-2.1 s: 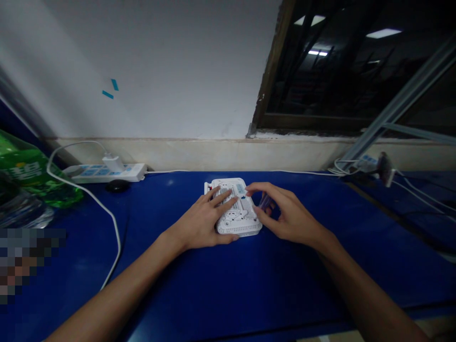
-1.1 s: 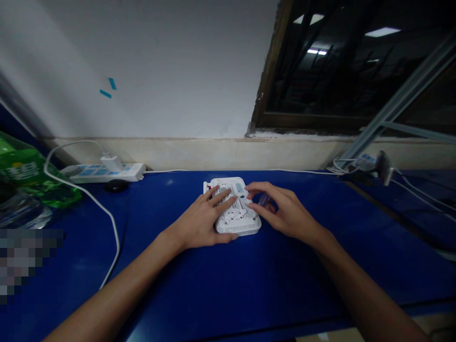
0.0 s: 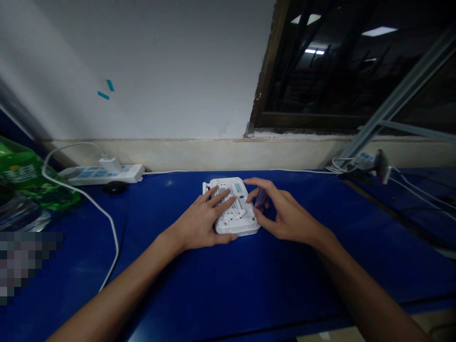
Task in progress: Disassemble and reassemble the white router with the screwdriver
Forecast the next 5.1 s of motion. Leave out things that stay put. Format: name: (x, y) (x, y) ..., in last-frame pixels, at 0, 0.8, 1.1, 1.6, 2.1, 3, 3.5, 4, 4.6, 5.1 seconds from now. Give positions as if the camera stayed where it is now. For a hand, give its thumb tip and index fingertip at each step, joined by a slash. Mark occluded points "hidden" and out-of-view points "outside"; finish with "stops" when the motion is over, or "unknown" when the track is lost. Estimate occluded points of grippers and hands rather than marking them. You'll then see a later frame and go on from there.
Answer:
screwdriver with translucent purple handle: (260, 198) (261, 198) (263, 196) (272, 190) (271, 189) (267, 192) (278, 187) (308, 175) stops
metal screwdriver shaft with red collar: hidden (253, 212) (255, 211) (254, 210) (249, 209) (246, 209) (249, 203) (293, 186) stops
left hand: (236, 243)/(239, 197) (235, 241)/(238, 197) (235, 241)/(238, 197) (243, 241)/(239, 200) (242, 218)/(245, 218) (231, 211)/(236, 209) (239, 216)/(241, 216) (266, 198)/(272, 201) (261, 202)/(271, 203) (266, 202)/(278, 205)
right hand: (256, 213)/(244, 183) (256, 214)/(250, 189) (259, 211)/(253, 185) (260, 206)/(268, 177) (257, 206)/(270, 179) (253, 207)/(266, 187) (261, 200)/(282, 181) (294, 181)/(308, 167) stops

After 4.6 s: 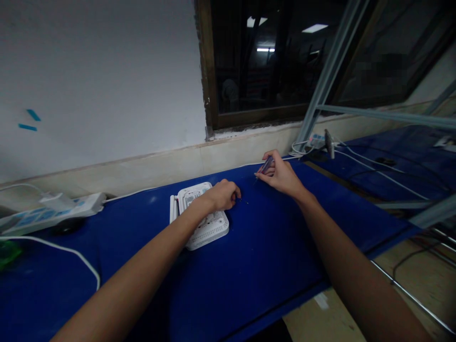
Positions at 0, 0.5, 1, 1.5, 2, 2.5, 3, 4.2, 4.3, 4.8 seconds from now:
white router body with circuit board: (200, 219) (200, 219) (200, 219) (200, 219) (200, 219) (200, 219) (189, 223) stops
white vented router cover: (202, 213) (202, 213) (202, 213) (202, 213) (202, 213) (202, 213) (190, 219) stops
screwdriver with translucent purple handle: (266, 166) (266, 167) (266, 166) (266, 167) (266, 166) (266, 165) (238, 167) (213, 181) (214, 182) (218, 182)
metal screwdriver shaft with red collar: (256, 179) (256, 181) (256, 180) (256, 181) (256, 180) (255, 179) (225, 184) (193, 194) (188, 191) (162, 201)
left hand: (231, 202)/(241, 200) (234, 201)/(246, 201) (242, 205)/(250, 204) (240, 201)/(249, 202) (239, 200)/(251, 200) (236, 198)/(250, 194) (200, 258)/(220, 207) (183, 205)/(189, 203) (174, 198)/(178, 197) (152, 190)/(155, 187)
right hand: (256, 176)/(264, 161) (255, 176)/(264, 162) (256, 176)/(265, 161) (255, 175)/(264, 161) (255, 175)/(264, 161) (254, 175)/(264, 160) (226, 177)/(238, 158) (205, 185)/(214, 177) (205, 185)/(213, 179) (208, 184)/(217, 178)

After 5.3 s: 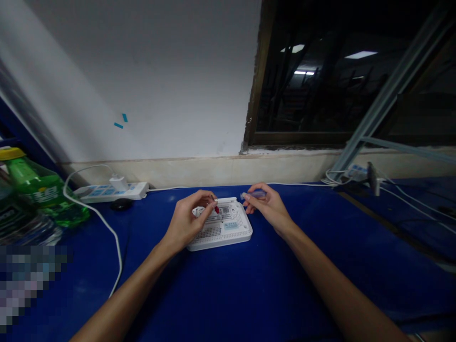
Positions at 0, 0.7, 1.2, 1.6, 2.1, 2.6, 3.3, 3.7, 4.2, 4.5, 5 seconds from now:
white router body with circuit board: (219, 228) (219, 228) (219, 228) (219, 228) (219, 228) (219, 228) (219, 228) (219, 228) (217, 220) (216, 215) (216, 227)
white vented router cover: (219, 222) (219, 222) (219, 222) (219, 222) (219, 222) (219, 222) (219, 222) (219, 222) (217, 215) (215, 210) (216, 223)
screwdriver with translucent purple handle: (253, 196) (254, 193) (245, 211) (244, 221) (265, 208) (276, 212) (278, 214) (279, 214) (270, 214) (265, 210) (266, 216)
metal screwdriver shaft with red collar: (217, 210) (227, 201) (226, 216) (226, 222) (245, 210) (257, 219) (259, 222) (259, 221) (252, 218) (248, 211) (250, 217)
left hand: (216, 204)/(217, 201) (219, 210)/(226, 204) (222, 218)/(228, 217) (226, 224)/(231, 227) (225, 228)/(222, 200) (226, 246)/(226, 206) (228, 246)/(227, 208) (226, 243)/(227, 205) (223, 239)/(222, 198) (219, 233)/(218, 193) (216, 249)/(225, 206)
right hand: (243, 195)/(249, 192) (252, 192)/(253, 191) (235, 218)/(231, 213) (233, 226)/(226, 220) (254, 213)/(251, 211) (267, 220)/(264, 218) (267, 223)/(265, 221) (268, 222)/(266, 220) (259, 224)/(257, 223) (256, 217)/(252, 216) (256, 221)/(252, 221)

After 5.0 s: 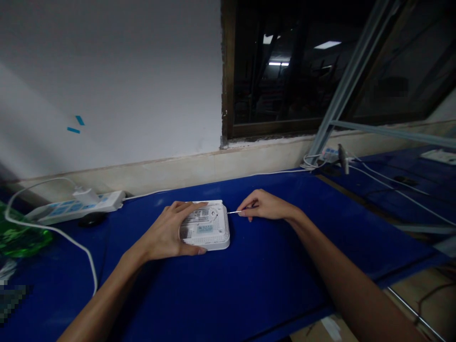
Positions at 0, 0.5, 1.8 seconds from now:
screwdriver with translucent purple handle: (249, 208) (248, 202) (245, 217)
metal screwdriver shaft with red collar: (234, 212) (232, 204) (226, 225)
left hand: (202, 250)/(207, 204) (202, 242)/(204, 200) (204, 232)/(198, 203)
right hand: (240, 215)/(237, 215) (236, 207)/(233, 207) (236, 226)/(229, 225)

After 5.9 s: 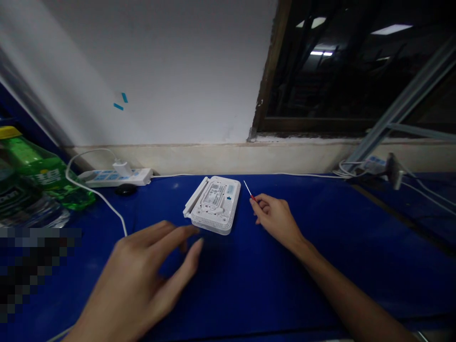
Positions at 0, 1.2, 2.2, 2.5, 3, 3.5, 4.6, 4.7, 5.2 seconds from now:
white vented router cover: (216, 202) (227, 203) (217, 195) (210, 177) (199, 183) (204, 200) (210, 200) stops
screwdriver with translucent purple handle: (258, 203) (274, 188) hidden hidden hidden hidden hidden hidden hidden
metal screwdriver shaft with red collar: (248, 189) (259, 181) hidden hidden hidden hidden hidden hidden hidden
left hand: (209, 240)/(208, 226) (221, 224)/(227, 180) (199, 203)/(209, 172) (202, 175)/(200, 176) (190, 175)/(181, 158) (199, 181)/(197, 181) (204, 183)/(198, 182) stops
right hand: (251, 200)/(250, 206) (263, 185)/(264, 185) (245, 193)/(239, 185) (238, 191)/(242, 177) (221, 189)/(222, 184) (221, 193)/(221, 189) stops

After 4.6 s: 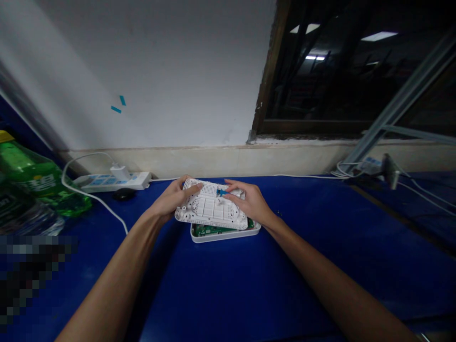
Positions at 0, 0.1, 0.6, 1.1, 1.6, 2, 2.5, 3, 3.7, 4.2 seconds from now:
white router body with circuit board: (224, 228) (224, 228) (224, 228) (224, 228) (224, 228) (224, 228) (224, 228) (231, 214) (228, 214) (228, 217)
white vented router cover: (212, 204) (212, 204) (212, 204) (211, 204) (210, 205) (200, 198) (230, 186) (291, 186) (291, 196) (297, 195)
screwdriver with translucent purple handle: hidden hidden hidden hidden hidden hidden (274, 215) (274, 215) (274, 215) (266, 205)
left hand: (206, 186)/(199, 186) (206, 186)/(200, 186) (206, 185)/(199, 186) (206, 184)/(199, 185) (205, 184)/(199, 185) (194, 181)/(190, 180) (219, 178)/(212, 172) (246, 225)/(246, 197) (246, 239)/(244, 199) (228, 242)/(235, 197)
right hand: (225, 196)/(226, 192) (226, 196)/(227, 194) (225, 197)/(225, 191) (227, 196)/(228, 194) (229, 197)/(229, 195) (238, 191)/(239, 191) (253, 173)/(250, 169) (303, 174)/(305, 172) (301, 183)/(302, 176) (265, 210)/(261, 202)

